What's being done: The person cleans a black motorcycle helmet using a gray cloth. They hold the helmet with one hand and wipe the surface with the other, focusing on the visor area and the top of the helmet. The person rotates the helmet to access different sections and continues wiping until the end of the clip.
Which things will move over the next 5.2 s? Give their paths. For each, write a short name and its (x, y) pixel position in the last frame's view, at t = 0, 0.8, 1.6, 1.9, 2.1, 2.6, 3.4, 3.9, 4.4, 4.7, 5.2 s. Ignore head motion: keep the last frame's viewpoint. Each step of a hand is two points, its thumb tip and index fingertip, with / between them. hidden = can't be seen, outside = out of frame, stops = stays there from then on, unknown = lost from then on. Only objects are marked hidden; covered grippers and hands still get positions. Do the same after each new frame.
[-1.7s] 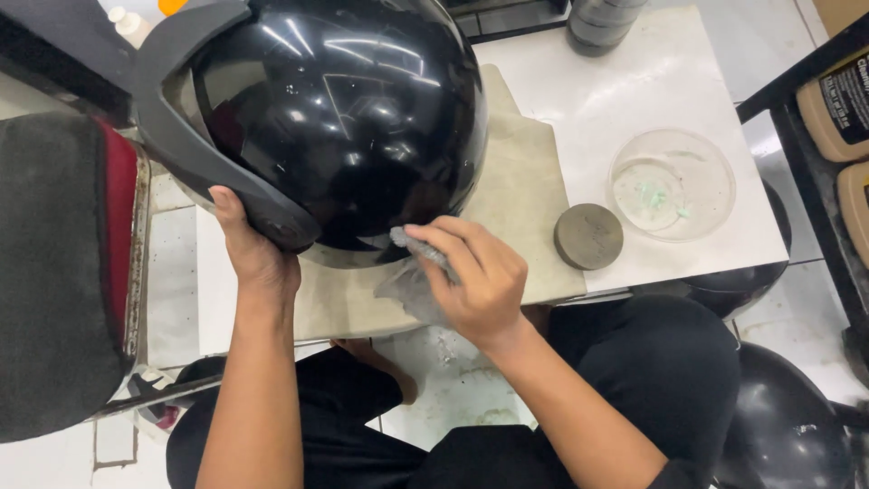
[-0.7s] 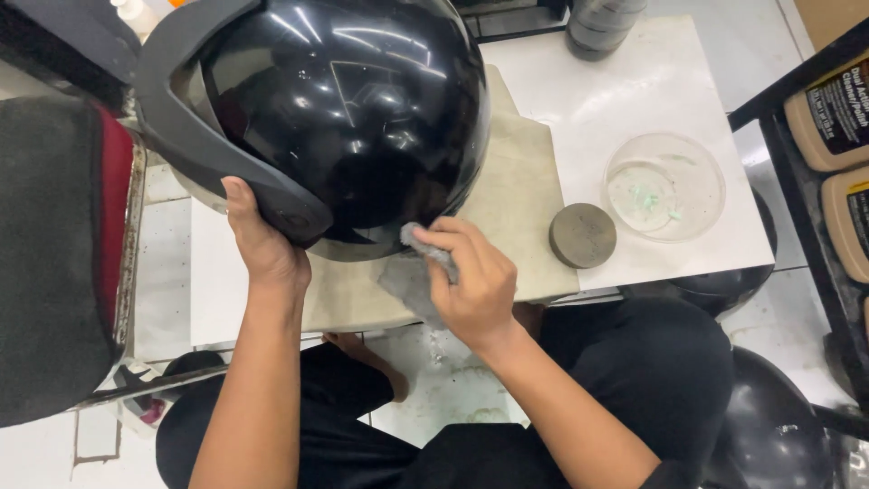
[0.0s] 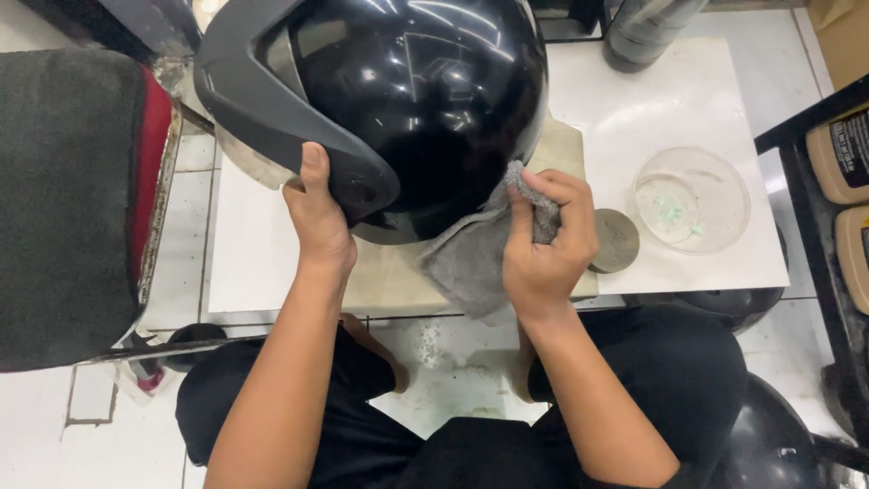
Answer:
black motorcycle helmet: (376, 98) (379, 101) (395, 101) (393, 105) (402, 102) (407, 97) (384, 106) (377, 109) (375, 102) (370, 108) (365, 113)
gray cloth: (482, 249) (434, 257) (465, 242) (452, 250) (466, 245) (466, 247) (446, 255) (427, 253) (412, 251) stops
left hand: (316, 134)/(333, 154) (329, 131)/(343, 154) (377, 162)/(383, 172) (375, 151)/(377, 184) (408, 168)/(380, 201) (418, 163)/(395, 194) (358, 146)/(361, 162) (335, 133)/(346, 151) (334, 145)/(354, 128) (341, 142)/(362, 131) (314, 132)/(348, 121)
right hand: (519, 180)/(526, 174) (429, 231)/(421, 231) (483, 161)/(481, 153) (465, 201)/(447, 196) (483, 170)/(477, 163) (493, 168)/(486, 158) (465, 190)/(459, 188) (432, 213)/(414, 211) (412, 216)/(399, 215) (424, 206)/(411, 203) (428, 220)/(410, 207)

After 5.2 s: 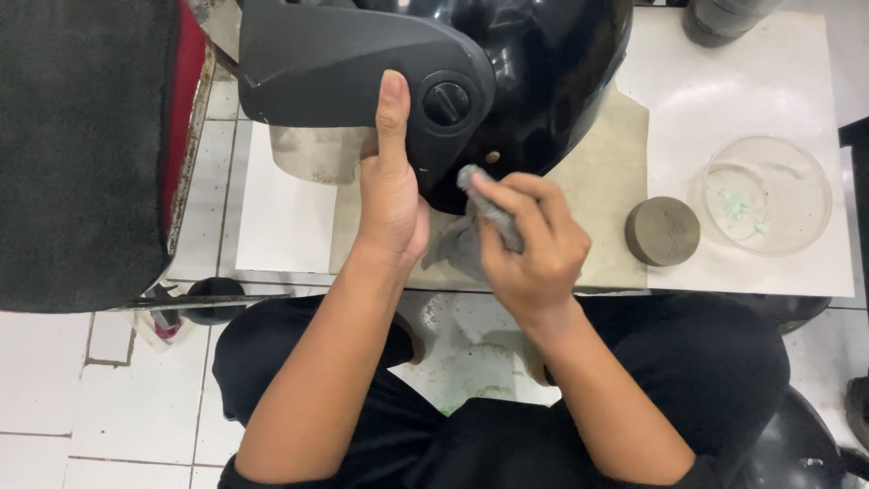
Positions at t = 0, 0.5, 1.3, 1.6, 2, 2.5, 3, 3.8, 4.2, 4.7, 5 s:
black motorcycle helmet: (440, 65) (434, 48) (442, 49) (433, 49) (426, 55) (412, 51) (425, 49) (430, 49) (433, 46) (443, 45) (441, 54)
gray cloth: (471, 234) (480, 224) (488, 228) (519, 224) (517, 236) (494, 230) (530, 225) (553, 225) (524, 232) (528, 231) (555, 223)
left hand: (391, 82)/(411, 75) (378, 69)/(429, 83) (360, 77)/(400, 81) (350, 75)/(401, 71) (341, 75)/(391, 75) (312, 80)/(375, 76) (319, 83)/(366, 74) (329, 95)/(363, 81) (338, 90)/(374, 81) (344, 97)/(380, 91) (349, 100)/(386, 99)
right hand: (492, 195)/(479, 179) (494, 178)/(475, 168) (487, 196)/(485, 187) (535, 156)/(536, 147) (467, 217)/(453, 210) (517, 181)/(508, 172) (554, 167)/(555, 156) (584, 151)/(592, 143) (536, 182)/(537, 172) (537, 183)/(539, 178) (601, 135)/(607, 133)

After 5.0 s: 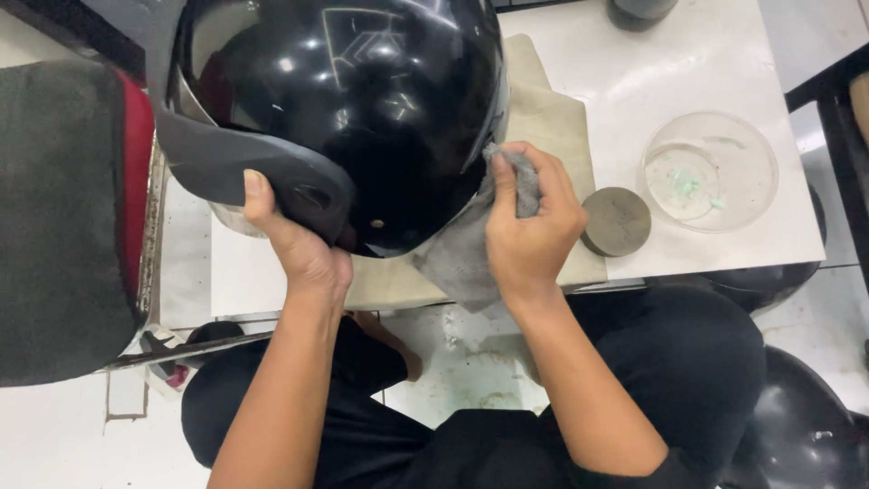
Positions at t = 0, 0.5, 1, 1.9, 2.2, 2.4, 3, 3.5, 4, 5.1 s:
black motorcycle helmet: (330, 102) (323, 94) (326, 90) (324, 91) (319, 90) (314, 93) (312, 103) (315, 98) (306, 96) (304, 102)
gray cloth: (472, 242) (452, 251) (454, 243) (470, 240) (446, 243) (458, 237) (437, 251) (441, 249) (452, 244) (443, 252)
left hand: (239, 164)/(294, 149) (229, 165)/(283, 149) (216, 161)/(278, 147) (209, 166)/(275, 150) (179, 176)/(267, 151) (195, 189)/(268, 148) (190, 180)/(260, 140) (188, 169)/(264, 156) (177, 165)/(258, 146) (174, 180)/(251, 141)
right hand: (500, 151)/(505, 148) (463, 180)/(471, 174) (460, 185)/(460, 183) (499, 142)/(502, 141) (444, 199)/(448, 192) (469, 163)/(477, 158) (438, 192)/(440, 188) (449, 192)/(447, 193) (477, 170)/(473, 173) (435, 190)/(440, 187)

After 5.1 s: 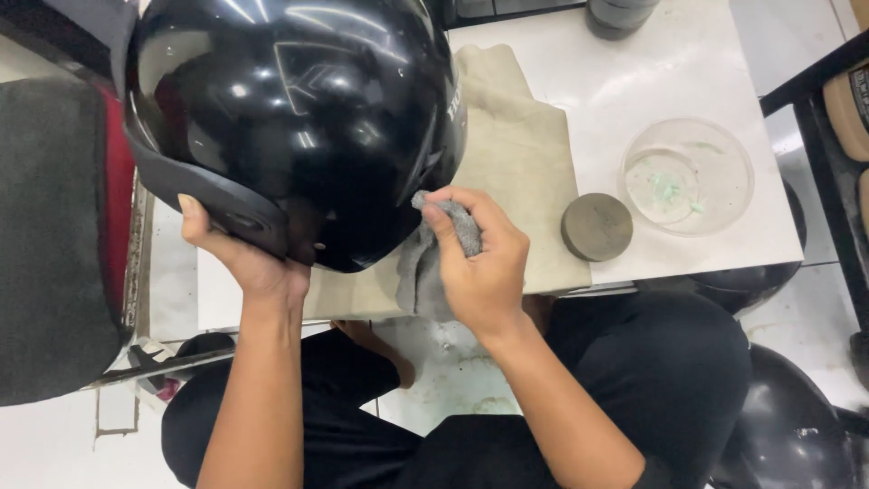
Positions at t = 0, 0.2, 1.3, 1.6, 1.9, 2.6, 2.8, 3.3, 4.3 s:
black motorcycle helmet: (292, 115) (296, 121) (286, 110) (334, 101) (337, 87) (333, 109) (332, 109) (343, 116) (349, 89)
gray cloth: (432, 261) (451, 246) (443, 260) (455, 255) (428, 265) (433, 267) (410, 273) (418, 281) (435, 241)
left hand: (163, 194)/(241, 154) (179, 197)/(248, 154) (198, 183)/(263, 150) (258, 164)/(315, 172) (263, 169)/(295, 164) (329, 200)/(321, 178) (329, 209)/(327, 182) (340, 223)/(330, 180) (373, 197)/(327, 158)
right hand: (423, 199)/(428, 197) (459, 159)/(463, 158) (479, 197)/(480, 196) (492, 176)/(494, 175) (435, 218)/(436, 217) (461, 204)/(461, 205) (410, 240)/(407, 242) (421, 233)/(419, 238) (451, 180)/(454, 181)

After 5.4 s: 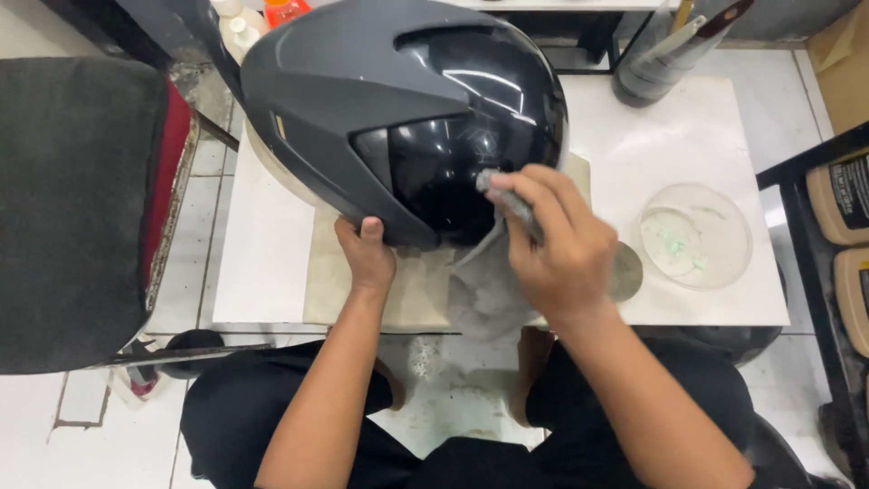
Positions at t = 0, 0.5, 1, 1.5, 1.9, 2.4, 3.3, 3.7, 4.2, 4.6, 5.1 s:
black motorcycle helmet: (405, 125) (403, 125) (417, 125) (402, 117) (402, 113) (403, 118) (392, 114) (388, 115) (392, 114) (394, 114) (385, 116)
gray cloth: (492, 272) (481, 275) (482, 282) (473, 264) (474, 256) (467, 260) (408, 252) (398, 261) (392, 252) (395, 251) (386, 254)
left hand: (373, 208)/(375, 223) (316, 211)/(350, 209) (235, 193)/(280, 200) (394, 94)/(357, 38) (398, 93)/(359, 41) (366, 92)/(351, 46) (350, 91)/(347, 46) (332, 91)/(345, 49) (364, 140)/(348, 50) (340, 147)/(346, 49) (313, 142)/(347, 53)
right hand: (493, 186)/(493, 179) (477, 207)/(481, 198) (480, 209)/(484, 204) (466, 199)/(471, 187) (472, 174)/(481, 164) (455, 184)/(464, 175) (402, 177)/(412, 171) (364, 185)/(373, 182) (370, 175)/(378, 169) (382, 156)/(387, 149) (357, 145)/(360, 150)

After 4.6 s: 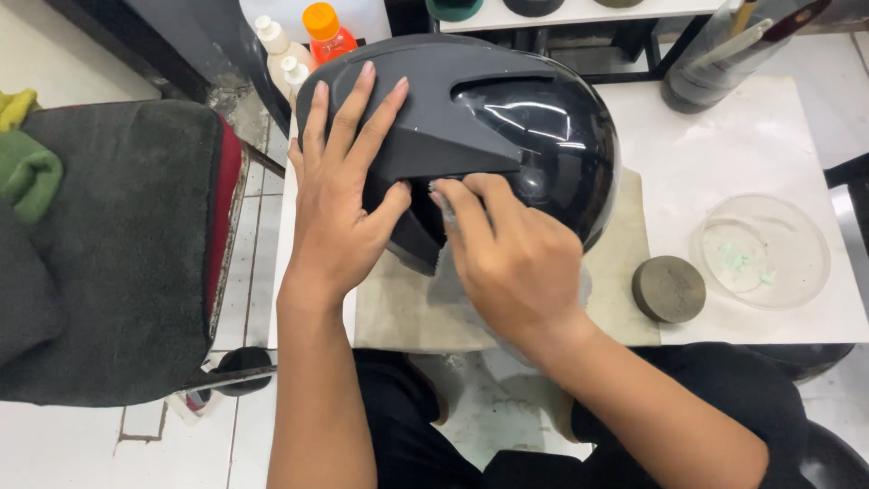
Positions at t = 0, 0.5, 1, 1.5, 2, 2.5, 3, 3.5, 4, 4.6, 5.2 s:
black motorcycle helmet: (456, 152) (448, 154) (450, 155) (453, 157) (464, 159) (476, 162) (485, 162) (480, 159) (491, 154) (485, 158) (473, 161)
gray cloth: (459, 288) (450, 291) (453, 291) (461, 296) (462, 286) (501, 294) (528, 290) (536, 301) (555, 305) (549, 306) (535, 306)
left hand: (398, 184)/(405, 87) (372, 180)/(405, 90) (372, 181)/(406, 94) (371, 178)/(410, 97) (380, 171)/(410, 97) (388, 164)/(408, 95) (393, 161)/(409, 98) (398, 158)/(407, 98) stops
right hand: (444, 193)/(447, 185) (419, 184)/(420, 187) (438, 184)/(418, 187) (455, 201)/(451, 188) (460, 190)/(471, 202) (486, 211)/(501, 212) (514, 218)/(526, 222) (533, 238)/(541, 232) (562, 247)/(567, 241) (556, 248)/(564, 243) (539, 235)/(548, 234)

